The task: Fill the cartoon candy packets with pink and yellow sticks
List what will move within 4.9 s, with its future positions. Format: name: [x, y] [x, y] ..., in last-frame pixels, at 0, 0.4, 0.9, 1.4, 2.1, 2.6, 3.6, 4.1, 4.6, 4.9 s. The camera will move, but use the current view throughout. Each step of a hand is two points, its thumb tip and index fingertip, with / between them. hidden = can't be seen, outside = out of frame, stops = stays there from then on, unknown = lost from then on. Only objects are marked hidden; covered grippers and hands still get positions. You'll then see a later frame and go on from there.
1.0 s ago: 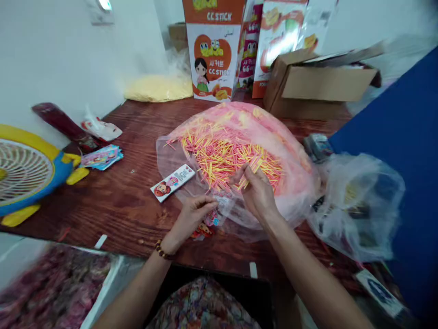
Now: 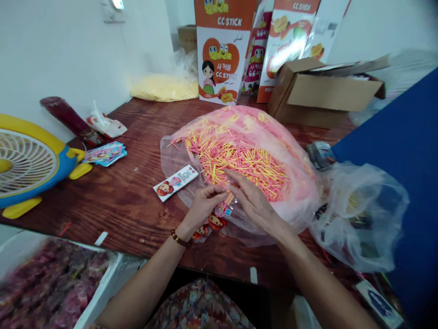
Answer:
clear cartoon candy packet: [221, 212] [223, 208] [220, 203] [212, 203] [236, 204] [200, 217] hidden hidden hidden hidden
clear cartoon candy packet: [202, 232] [202, 232] [202, 232] [202, 232] [207, 226] [170, 205] [210, 220] [206, 222] [214, 223] [212, 222]
bunch of pink and yellow sticks: [231, 196] [228, 195] [226, 189] [215, 188] [242, 193] [206, 204] hidden hidden hidden hidden
left hand: [229, 195]/[228, 193] [224, 191]/[228, 188] [229, 200]/[224, 197] [217, 197]/[212, 200] [211, 212]/[205, 208] [175, 191]/[174, 187] [218, 203]/[216, 208] [215, 204]/[212, 208] [223, 204]/[220, 209] [221, 204]/[218, 209]
right hand: [232, 186]/[226, 174] [239, 193]/[240, 196] [237, 183]/[240, 187] [217, 188]/[222, 192] [248, 193]/[249, 195] [210, 204]/[213, 208] [243, 179]/[243, 179] [245, 182]/[244, 181] [252, 185]/[249, 187] [247, 185]/[245, 186]

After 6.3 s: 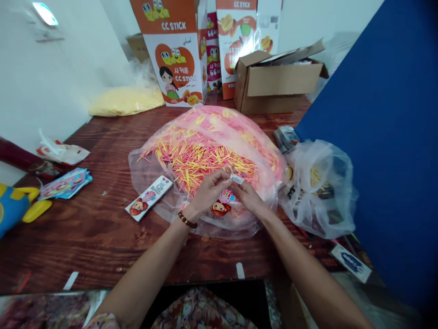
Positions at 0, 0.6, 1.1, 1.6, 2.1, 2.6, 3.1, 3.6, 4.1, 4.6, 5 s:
clear cartoon candy packet: [227, 196] [206, 208] [201, 222] [203, 226] [203, 226] [201, 231] [203, 228] [203, 225] [205, 216] [201, 208] [196, 205]
bunch of pink and yellow sticks: [239, 173] [239, 176] [237, 180] [243, 178] [233, 182] [222, 187] [238, 180] [222, 186] [209, 199] [205, 195] [199, 192]
left hand: [234, 180]/[231, 184] [205, 190]/[204, 190] [201, 202]/[199, 203] [208, 204]/[206, 206] [211, 206]/[208, 212] [211, 208]/[206, 217] [210, 207]/[211, 218] [209, 203]/[212, 208] [209, 196]/[212, 196] [204, 192]/[206, 189] [196, 189]/[199, 185]
right hand: [228, 184]/[223, 182] [233, 182]/[234, 182] [232, 183]/[231, 183] [239, 174]/[239, 172] [217, 198]/[220, 202] [215, 202]/[217, 205] [237, 170]/[236, 170] [219, 181]/[217, 179] [212, 180]/[205, 183] [204, 169]/[200, 172] [201, 172]/[201, 176]

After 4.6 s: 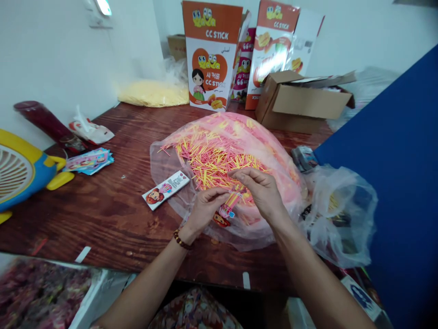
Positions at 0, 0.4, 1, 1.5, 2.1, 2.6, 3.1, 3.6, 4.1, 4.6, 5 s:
clear cartoon candy packet: [227, 210] [223, 206] [213, 211] [195, 231] [186, 235] [186, 225] [183, 222] [189, 224] [194, 242] [192, 222] [191, 227]
bunch of pink and yellow sticks: [232, 199] [229, 194] [218, 192] [201, 201] [190, 204] [189, 205] [190, 209] [198, 211] [201, 233] [196, 210] [196, 212]
left hand: [229, 195]/[231, 194] [223, 191]/[225, 188] [213, 192]/[215, 188] [203, 230]/[202, 221] [191, 228]/[191, 226] [188, 224]/[188, 221] [183, 219]/[186, 220] [194, 221]/[193, 225] [197, 243]/[197, 246] [191, 216]/[189, 206] [192, 218]/[187, 216]
right hand: [238, 174]/[233, 176] [237, 177]/[234, 180] [230, 191]/[230, 194] [213, 200]/[214, 204] [190, 220]/[197, 221] [185, 213]/[193, 215] [193, 197]/[193, 194] [204, 198]/[203, 203] [208, 221]/[211, 228] [224, 220]/[220, 226] [249, 192]/[244, 195]

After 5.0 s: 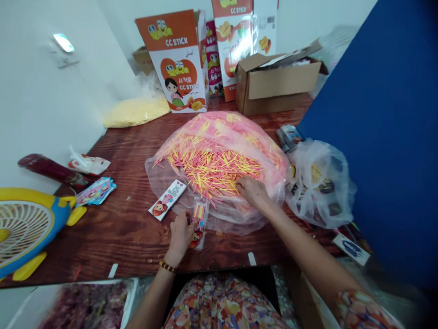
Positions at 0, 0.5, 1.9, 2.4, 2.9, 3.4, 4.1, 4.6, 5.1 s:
clear cartoon candy packet: [198, 226] [188, 226] [184, 229] stops
clear cartoon candy packet: hidden [168, 199] [172, 196] [171, 199] [179, 203] [203, 222] [213, 220] [213, 224] [218, 222]
bunch of mostly yellow sticks: hidden hidden [238, 169] [245, 167] [242, 179] [237, 181] [234, 180] [231, 183] [236, 181]
left hand: [196, 218]/[192, 218] [184, 218]/[181, 212] [170, 189]/[168, 189] [165, 187]/[168, 187] [179, 191]/[179, 188] [205, 207]/[204, 205] [219, 204]/[218, 208] [218, 207]/[217, 216] [219, 205]/[222, 209]
right hand: [240, 184]/[237, 187] [235, 182]/[235, 183] [238, 174]/[237, 178] [238, 174]/[235, 175] [235, 182]/[236, 183] [233, 185]/[233, 187] [228, 186]/[232, 190] [228, 188]/[230, 190] [232, 177]/[228, 178]

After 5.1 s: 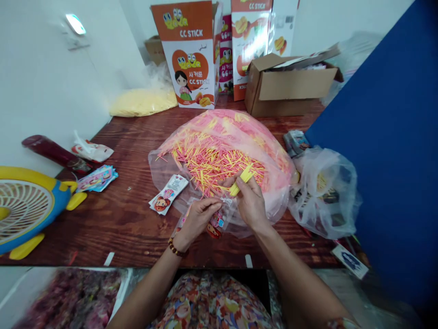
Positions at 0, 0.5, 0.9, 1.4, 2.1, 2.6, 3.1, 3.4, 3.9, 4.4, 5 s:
clear cartoon candy packet: [218, 221] [221, 212] [221, 202] [220, 193] [216, 192] [209, 205] [188, 221] [191, 222] [189, 224] stops
bunch of mostly yellow sticks: [240, 182] [226, 195] [225, 190] [224, 184] [217, 185] [213, 193] [192, 207] [195, 210] stops
left hand: [221, 205]/[223, 209] [221, 199]/[224, 200] [219, 192]/[222, 191] [214, 186]/[220, 183] [210, 186]/[215, 185] [214, 202]/[211, 200] [189, 219]/[188, 215] [183, 221]/[183, 219] [173, 188]/[168, 184] [175, 187]/[167, 180] [169, 183]/[167, 183]
right hand: [237, 178]/[233, 178] [229, 182]/[223, 170] [231, 187]/[226, 182] [229, 181]/[231, 185] [224, 182]/[227, 186] [220, 185]/[223, 187] [199, 199]/[200, 202] [204, 203]/[203, 206] [257, 185]/[253, 187] [252, 188]/[251, 189] [253, 172]/[252, 173]

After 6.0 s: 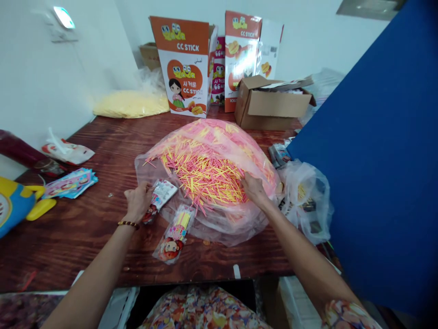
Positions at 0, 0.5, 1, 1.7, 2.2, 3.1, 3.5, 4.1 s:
clear cartoon candy packet: [158, 198] [155, 199] [163, 204] [165, 203] [159, 200] [198, 226] [201, 228] [193, 236]
bunch of pink and yellow sticks: hidden [240, 177] [238, 180] [234, 185] [232, 186] [234, 186] [219, 195] [222, 195]
left hand: [154, 187]/[153, 187] [152, 186]/[151, 188] [163, 190]/[162, 189] [164, 188]/[162, 188] [156, 185]/[157, 184] [202, 208]/[196, 211] [210, 211]/[204, 217] [202, 217]/[201, 223]
right hand: [242, 179]/[240, 182] [233, 179]/[238, 181] [232, 186]/[232, 187] [228, 190]/[227, 189] [228, 190]/[226, 190] [231, 184]/[229, 183] [217, 199]/[219, 203] [218, 192]/[218, 191]

